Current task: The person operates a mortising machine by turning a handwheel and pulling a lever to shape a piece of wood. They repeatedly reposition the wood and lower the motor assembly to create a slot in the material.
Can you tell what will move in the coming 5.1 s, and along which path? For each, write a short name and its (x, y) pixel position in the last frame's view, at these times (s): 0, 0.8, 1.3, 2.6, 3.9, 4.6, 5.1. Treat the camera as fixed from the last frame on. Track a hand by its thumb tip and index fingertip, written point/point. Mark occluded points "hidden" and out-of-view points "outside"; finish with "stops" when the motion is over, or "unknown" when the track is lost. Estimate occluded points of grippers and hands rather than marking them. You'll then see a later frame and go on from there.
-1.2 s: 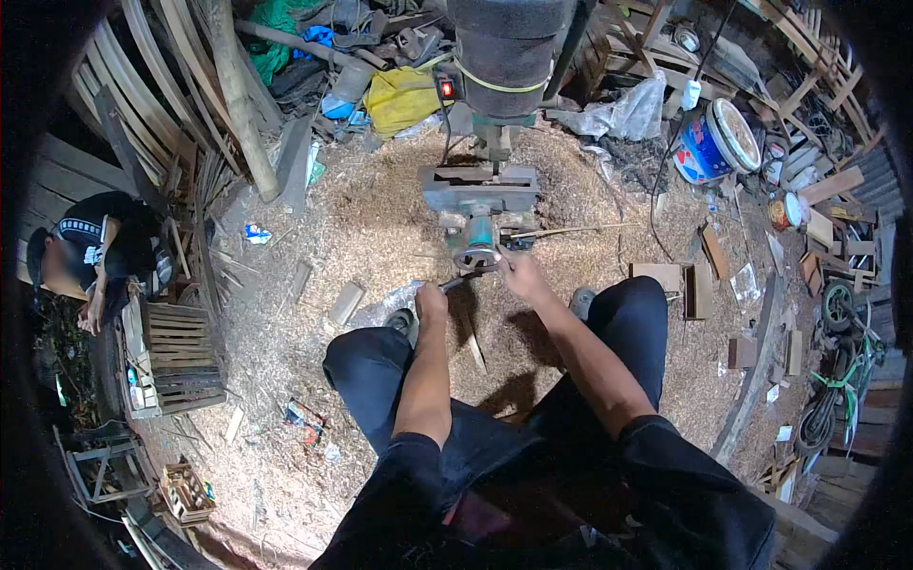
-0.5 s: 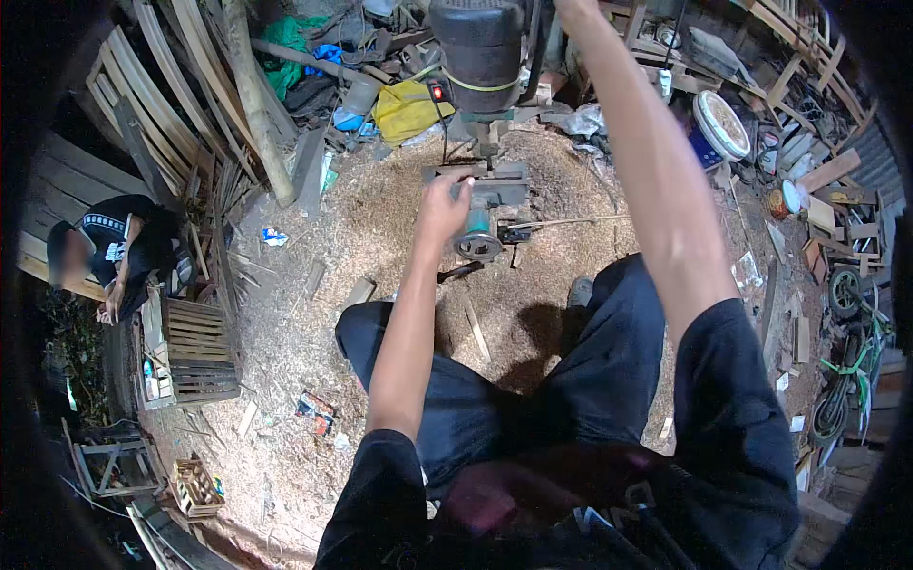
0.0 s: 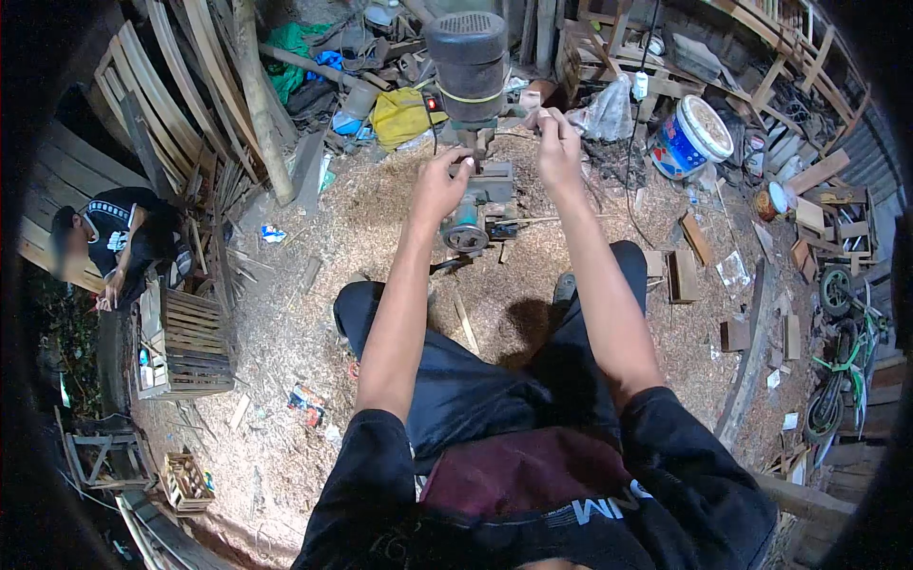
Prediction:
long teal lever with black grip: (531, 120) (528, 128) (532, 138) (519, 179) (520, 58) stops
dark grey motor assembly: (469, 64) (474, 68) (484, 79) (477, 98) (465, 65) stops
left hand: (469, 163)/(467, 152) (472, 232)/(469, 226) (466, 227)/(470, 229) (470, 233)/(468, 224) (441, 265)/(434, 262) (430, 271)/(430, 272) (437, 238)/(434, 239)
right hand: (544, 99)/(527, 115) (525, 142)/(540, 149) (519, 156)/(540, 167) (514, 236)/(524, 234) (496, 199)/(504, 200) (475, 233)/(480, 229) (495, 190)/(499, 190)

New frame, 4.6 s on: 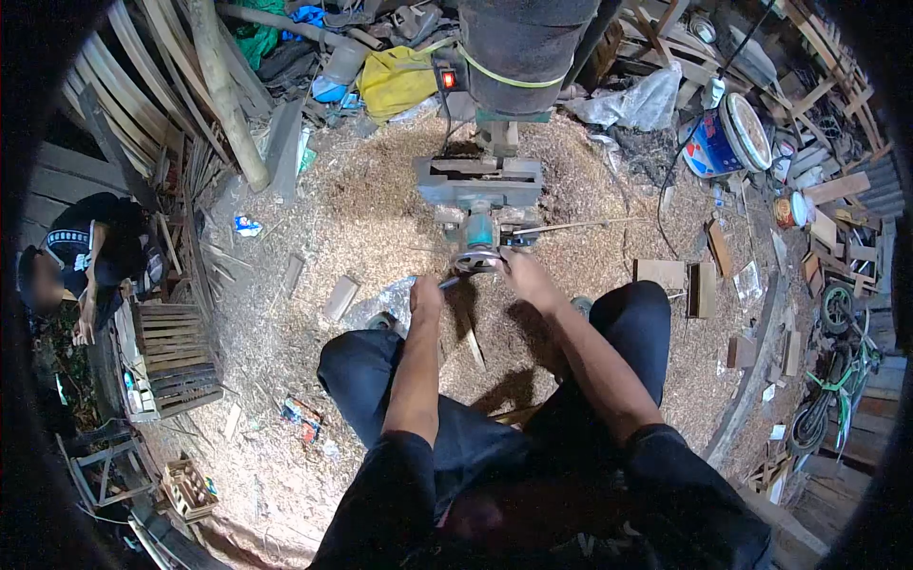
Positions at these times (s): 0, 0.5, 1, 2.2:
long teal lever with black grip: (591, 40) (591, 40) (602, 33) (598, 141)
short black machine handle: (449, 282) (451, 279) (433, 293) (433, 293)
left hand: (433, 291)/(434, 289) (444, 258)/(439, 257) (493, 294)/(482, 246) (490, 272)/(478, 242)
right hand: (496, 263)/(501, 255) (526, 212)/(530, 208) unknown

